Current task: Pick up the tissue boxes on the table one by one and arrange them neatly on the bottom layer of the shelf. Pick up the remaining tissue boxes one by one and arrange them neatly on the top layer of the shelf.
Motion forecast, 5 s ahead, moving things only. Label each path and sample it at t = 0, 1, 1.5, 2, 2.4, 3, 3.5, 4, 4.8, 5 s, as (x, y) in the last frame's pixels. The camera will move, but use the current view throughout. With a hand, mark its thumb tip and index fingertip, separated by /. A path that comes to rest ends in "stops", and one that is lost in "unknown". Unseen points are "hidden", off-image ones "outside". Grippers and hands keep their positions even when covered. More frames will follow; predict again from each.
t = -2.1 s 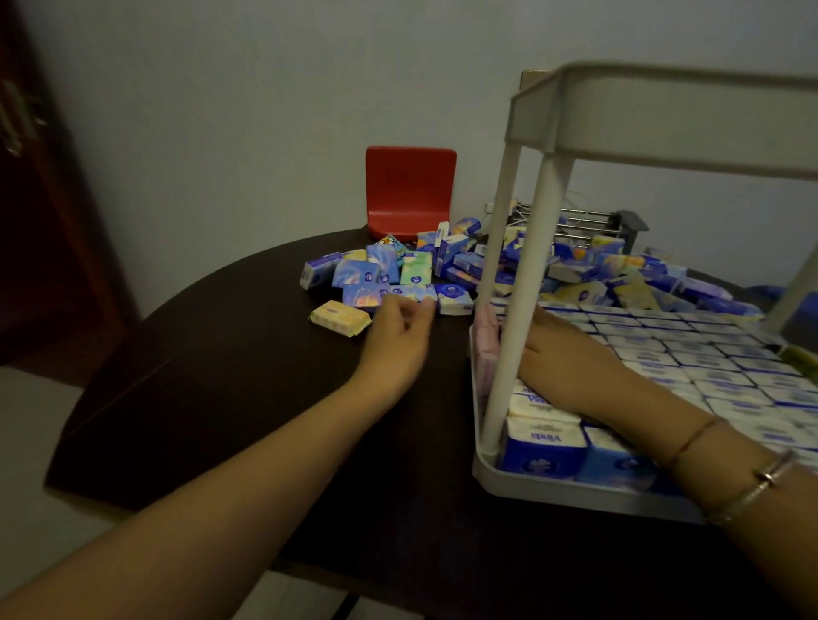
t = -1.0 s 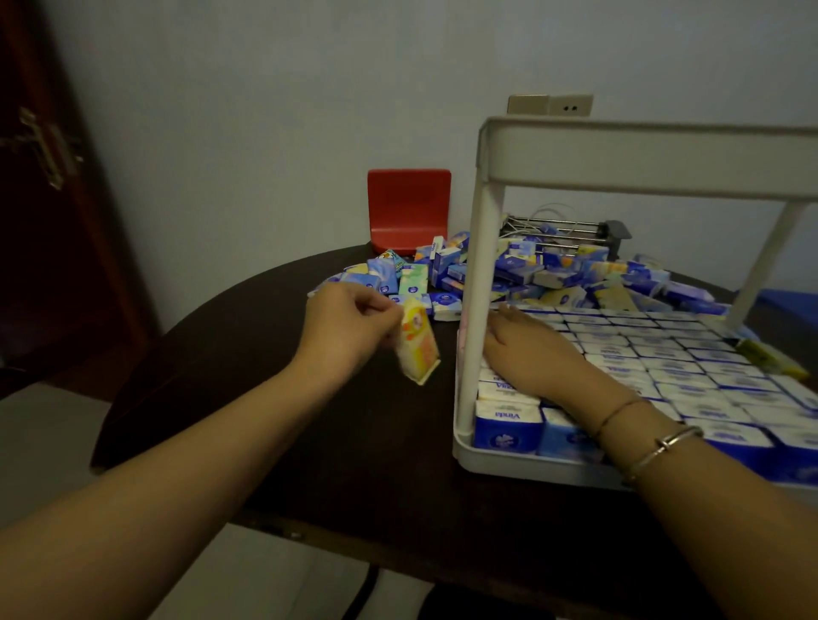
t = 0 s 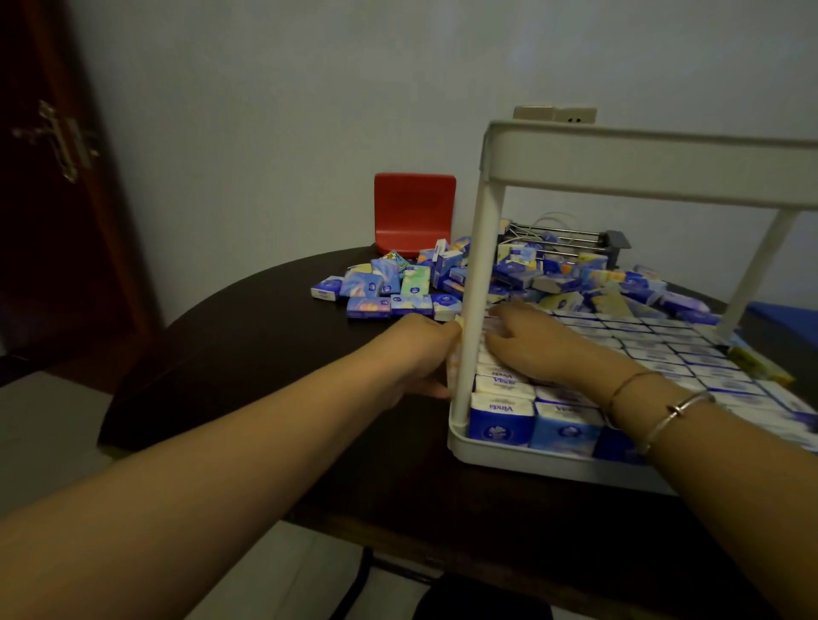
yellow tissue pack: (455, 335) hidden hidden hidden hidden (566, 381) stops
blue and pink tissue pack: (369, 307) (369, 307) (369, 307) (369, 307) (369, 307) (369, 307) (356, 306) (373, 294) (559, 49) (621, 102)
blue tissue pack: (412, 304) (412, 304) (412, 304) (412, 304) (412, 304) (412, 304) (403, 319) (417, 301) hidden hidden
left hand: (459, 322)/(463, 339) (479, 339)/(502, 347) (548, 340)/(568, 349) (506, 321)/(500, 314) (391, 321)/(397, 298) (372, 322)/(364, 294) (362, 317)/(344, 283) (385, 310)/(369, 280) (529, 62)/(525, 18) (600, 98)/(599, 75)
right hand: (487, 333)/(493, 325) (486, 336)/(485, 312) (561, 338)/(559, 321) (615, 352)/(592, 361) (419, 337)/(418, 346) (397, 314)/(405, 283) (384, 320)/(393, 307) (413, 281)/(404, 293) (554, 45)/(553, 28) (612, 107)/(617, 76)

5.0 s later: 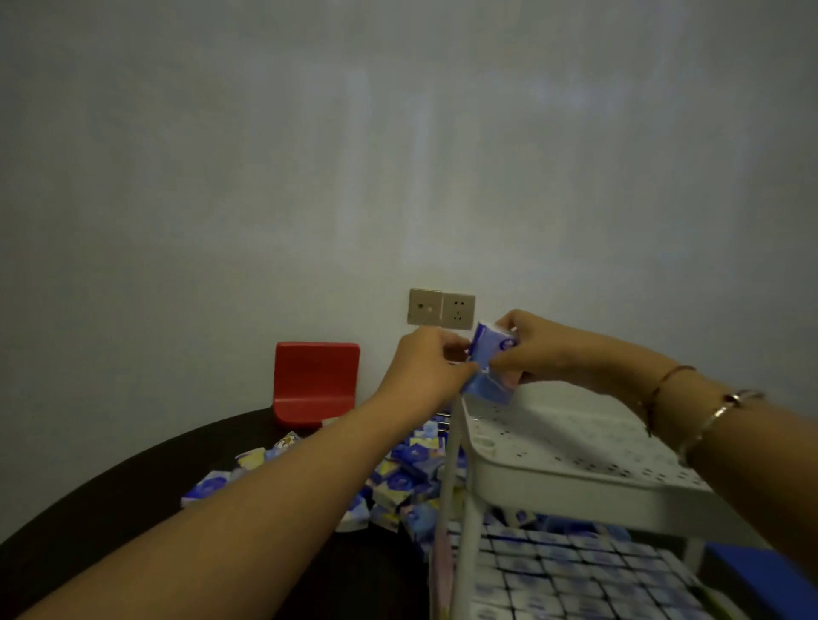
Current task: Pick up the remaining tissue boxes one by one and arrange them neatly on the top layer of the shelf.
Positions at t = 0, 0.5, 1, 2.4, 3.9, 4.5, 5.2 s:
blue and pink tissue pack: (492, 364) (492, 380) (491, 382) hidden (476, 385) stops
dark blue and white tissue pack: (204, 495) (204, 495) (204, 495) (204, 495) (380, 357) hidden hidden
dark blue and white tissue pack: (354, 515) (354, 515) (354, 515) (354, 515) (391, 310) (505, 400) (504, 396)
left hand: (476, 364)/(473, 338) (475, 383)/(480, 376) (460, 378)/(473, 377) (224, 520)/(212, 490) (401, 333)/(368, 304) (499, 419)/(471, 334) (496, 428)/(484, 388)
right hand: (486, 371)/(486, 343) (489, 383)/(484, 344) (483, 380)/(478, 324) (307, 538)/(336, 497) (387, 327)/(402, 257) (508, 422)/(521, 396) (533, 411)/(534, 382)

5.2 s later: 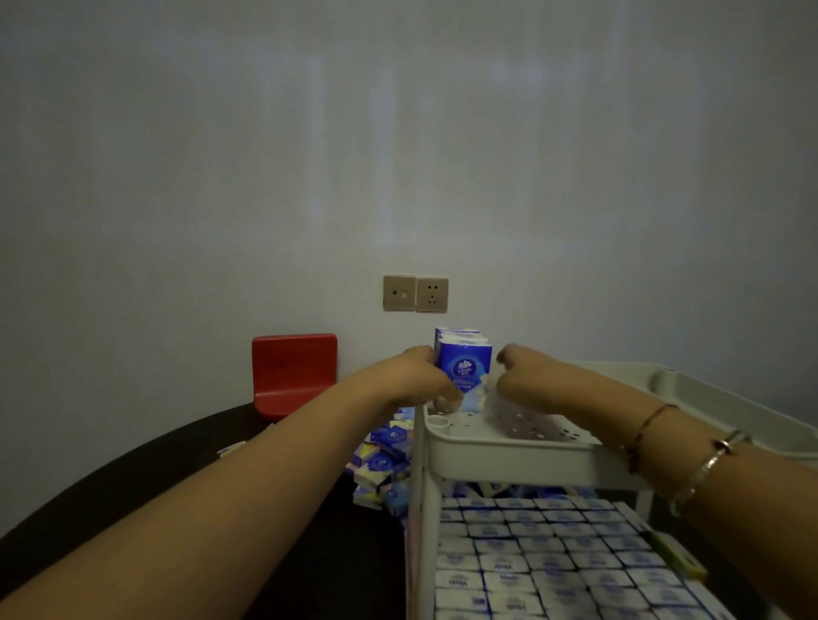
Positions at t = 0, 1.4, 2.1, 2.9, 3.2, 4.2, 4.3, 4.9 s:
light blue and pink tissue pack: hidden (234, 516) (219, 466) (443, 316) (473, 390) (465, 392) stops
green tissue pack: hidden (293, 461) (281, 456) (410, 380) (473, 342) hidden hidden hidden
left hand: (457, 404)/(448, 367) (236, 526)/(224, 500) (242, 487)/(218, 446) (454, 338)/(451, 278) (460, 376)/(461, 352) (426, 367)/(412, 332) (375, 363)/(370, 330) (197, 531)/(201, 493)
right hand: (490, 385)/(493, 358) (268, 495)/(278, 463) (282, 430)/(284, 442) (449, 322)/(463, 303) (471, 386)/(481, 346) (499, 331)/(480, 279) (437, 311)/(418, 259) (295, 516)/(312, 485)

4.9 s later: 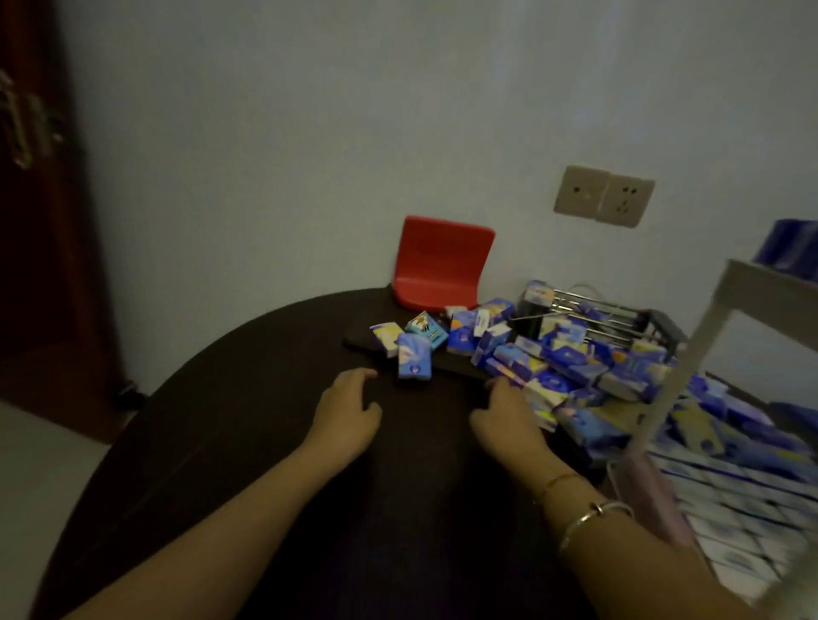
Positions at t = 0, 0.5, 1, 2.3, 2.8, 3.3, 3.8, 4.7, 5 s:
light blue and orange tissue pack: (414, 355) (419, 362) (426, 402) (421, 396) (389, 483) (483, 247) outside outside hidden
yellow and blue tissue pack: (542, 412) (524, 413) (504, 414) outside outside (646, 291) outside outside outside
left hand: (374, 400)/(375, 363) (434, 387)/(427, 354) (434, 426)/(431, 397) (433, 349)/(413, 382) (409, 469)/(396, 459) (536, 254)/(513, 241) outside outside outside
right hand: (476, 414)/(489, 386) (481, 396)/(503, 358) (489, 425)/(502, 380) (495, 519)/(480, 501) outside/(445, 615) (630, 311)/(617, 170) outside outside outside

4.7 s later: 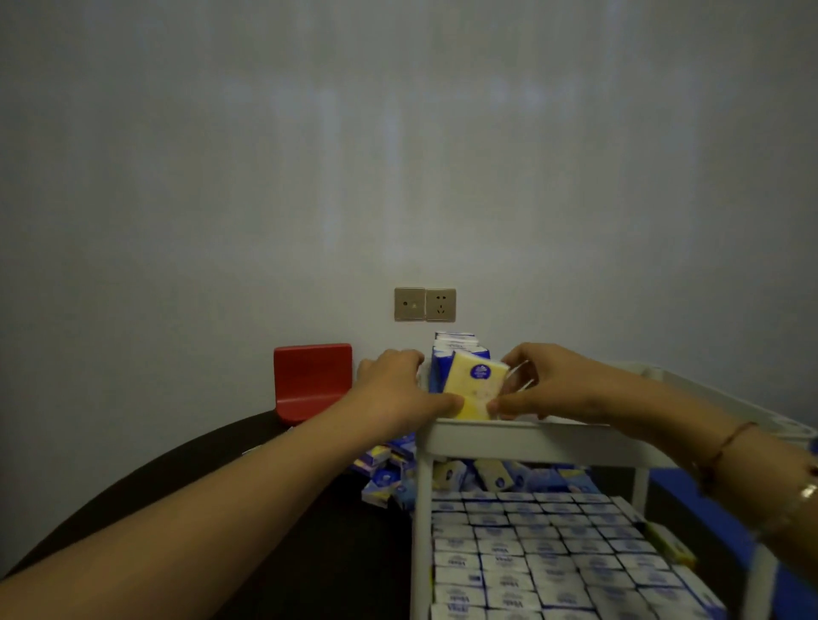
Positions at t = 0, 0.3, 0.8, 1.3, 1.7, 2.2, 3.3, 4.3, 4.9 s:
yellow and blue tissue pack: (261, 458) (261, 458) (261, 458) (261, 458) (261, 457) (265, 486) (386, 322) hidden hidden
dark blue tissue pack: hidden hidden hidden hidden (371, 481) (353, 482) (429, 330) (467, 390) (475, 393)
left hand: (462, 396)/(435, 355) (452, 397)/(439, 380) (407, 359)/(395, 331) (231, 495)/(232, 470) (274, 479)/(266, 441) (270, 489)/(273, 462) (386, 310)/(397, 301) (432, 376)/(452, 362) (477, 401)/(470, 372)
right hand: (483, 405)/(486, 377) (467, 402)/(476, 412) (452, 310)/(432, 286) (300, 485)/(314, 475) (364, 503)/(394, 467) (355, 494)/(365, 465) (422, 329)/(432, 256) (455, 406)/(442, 336) (475, 336)/(460, 372)

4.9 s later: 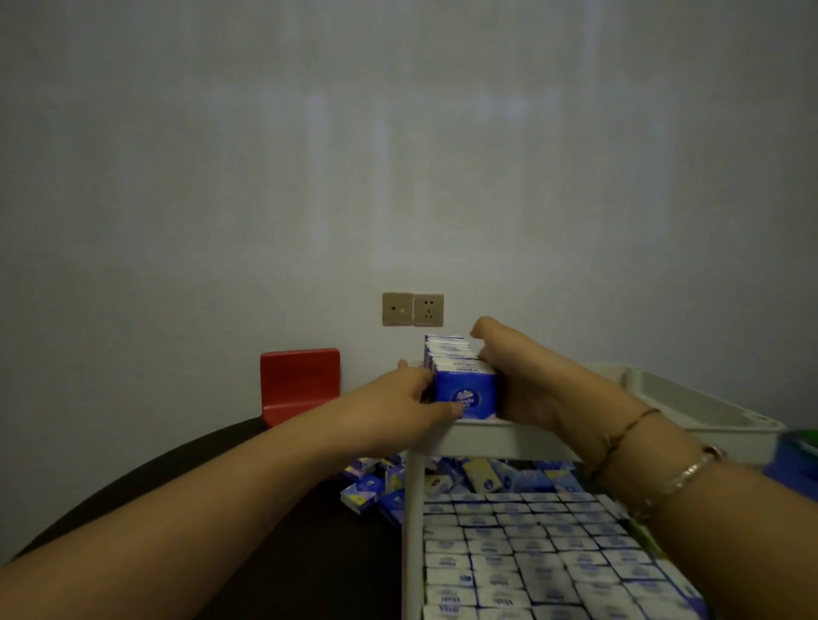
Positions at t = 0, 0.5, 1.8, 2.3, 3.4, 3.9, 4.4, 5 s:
dark blue and pink tissue pack: (362, 495) (362, 495) (285, 527) (257, 505) (528, 340) (498, 365) (486, 352) (486, 352)
dark blue tissue pack: hidden (368, 508) (327, 538) (321, 501) hidden hidden hidden hidden
left hand: (468, 401)/(460, 374) (339, 382)/(329, 348) (302, 534)/(297, 496) (279, 511)/(258, 472) (436, 302)/(415, 309) (443, 337)/(443, 346) (434, 323)/(435, 324) (257, 394)/(266, 377)
right hand: (465, 338)/(450, 373) (379, 291)/(388, 263) (316, 497)/(303, 507) (307, 511)/(326, 488) (524, 348)/(522, 340) (502, 382)/(521, 365) (506, 347)/(507, 337) (288, 370)/(301, 356)

